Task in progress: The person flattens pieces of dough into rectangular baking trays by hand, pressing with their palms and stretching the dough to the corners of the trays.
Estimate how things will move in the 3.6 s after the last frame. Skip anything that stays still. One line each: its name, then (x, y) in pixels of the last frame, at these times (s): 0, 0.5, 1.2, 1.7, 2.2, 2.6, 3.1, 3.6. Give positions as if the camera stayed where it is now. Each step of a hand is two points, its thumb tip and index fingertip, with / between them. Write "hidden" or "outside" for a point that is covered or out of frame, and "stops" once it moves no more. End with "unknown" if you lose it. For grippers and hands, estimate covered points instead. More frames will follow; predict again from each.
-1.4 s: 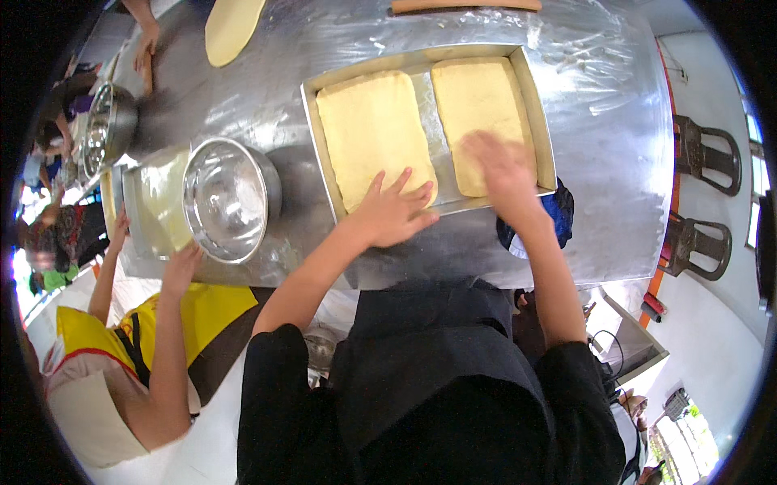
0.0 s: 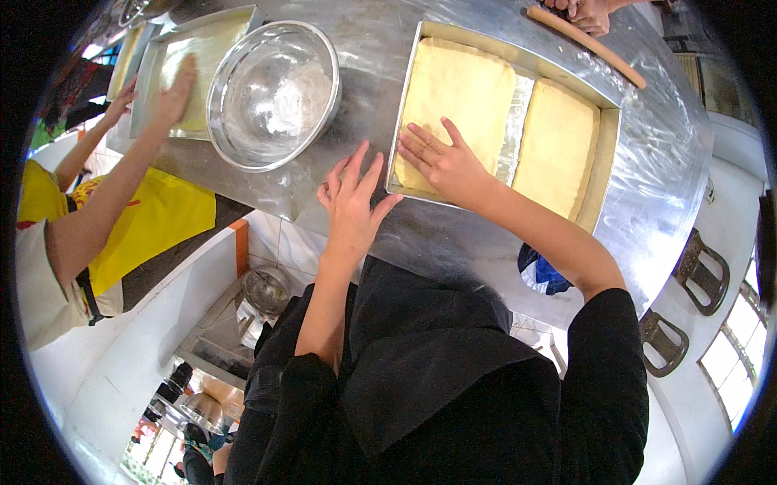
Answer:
left hand: (395, 197)/(379, 159) (396, 199)/(383, 166) (392, 199)/(384, 164) (393, 199)/(384, 164) (393, 199)/(384, 164) (391, 200)/(381, 166) (390, 201)/(381, 168) (429, 186)/(449, 147)
right hand: (425, 167)/(402, 146) (426, 183)/(399, 172) (428, 183)/(400, 179) (426, 183)/(396, 183) (435, 175)/(405, 168) (426, 183)/(395, 180) (422, 180)/(394, 185) (481, 202)/(456, 194)

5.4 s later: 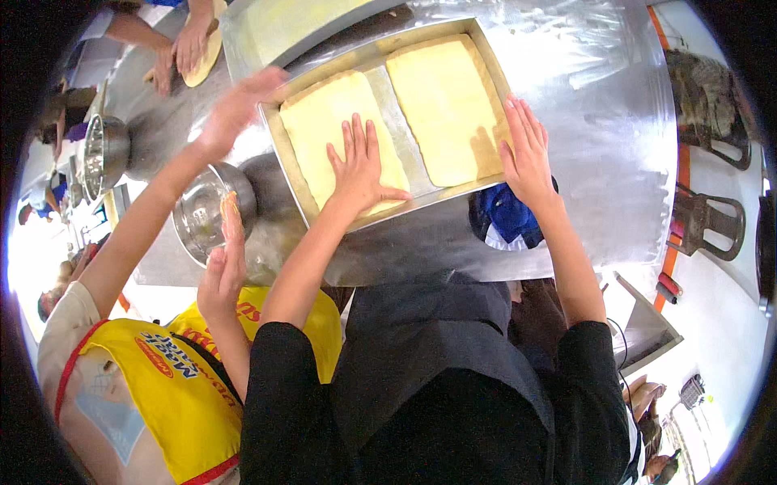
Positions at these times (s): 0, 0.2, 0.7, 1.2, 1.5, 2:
rectangular metal baking tray with dough: (391, 124) (386, 122) (384, 122) (381, 125) (379, 126) (376, 131)
left hand: (407, 200)/(365, 123) (410, 201)/(362, 125) (422, 138)/(392, 96) (450, 101)/(424, 65) (453, 102)/(424, 67) (434, 91)/(389, 67)
right hand: (505, 142)/(507, 101) (500, 142)/(500, 101) (495, 141)/(496, 100) (510, 153)/(514, 115) (502, 162)/(505, 123) (489, 160)/(494, 120)

